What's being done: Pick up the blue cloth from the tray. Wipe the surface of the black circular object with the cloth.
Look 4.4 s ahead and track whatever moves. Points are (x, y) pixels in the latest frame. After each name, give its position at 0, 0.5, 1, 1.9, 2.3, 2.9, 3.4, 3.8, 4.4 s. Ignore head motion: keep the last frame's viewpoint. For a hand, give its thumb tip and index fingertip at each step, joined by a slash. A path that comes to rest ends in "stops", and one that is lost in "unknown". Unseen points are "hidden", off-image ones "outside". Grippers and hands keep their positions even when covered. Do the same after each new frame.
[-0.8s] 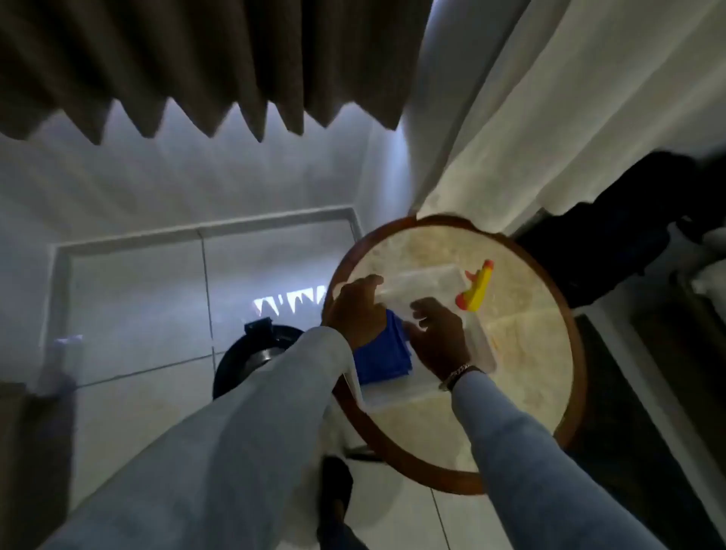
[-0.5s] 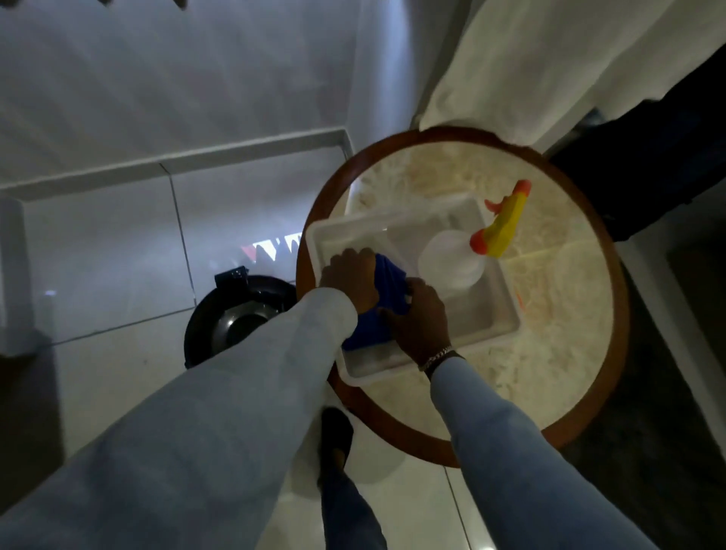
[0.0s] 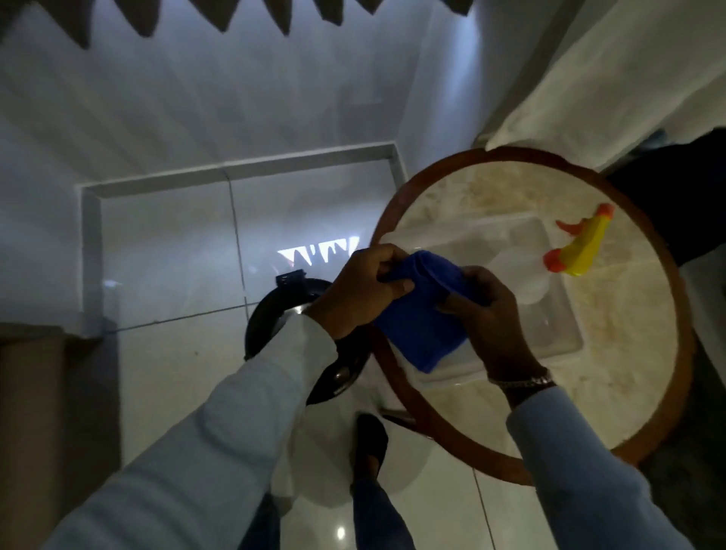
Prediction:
blue cloth: (425, 308) (311, 309) (321, 336) (307, 343) (298, 342) (297, 347) (298, 337) (277, 320) (291, 351)
left hand: (409, 284)/(415, 267) (277, 333)/(267, 296) (281, 366)/(276, 299) (282, 367)/(278, 300) (282, 368)/(278, 301) (280, 368)/(274, 299) (330, 347)/(312, 316) (294, 324)/(277, 296) (308, 348)/(275, 338)
right hand: (434, 302)/(445, 275) (315, 317)/(318, 296) (297, 345)/(306, 318) (285, 359)/(286, 331) (277, 347)/(283, 320) (305, 326)/(302, 306) (316, 307)/(315, 287) stops

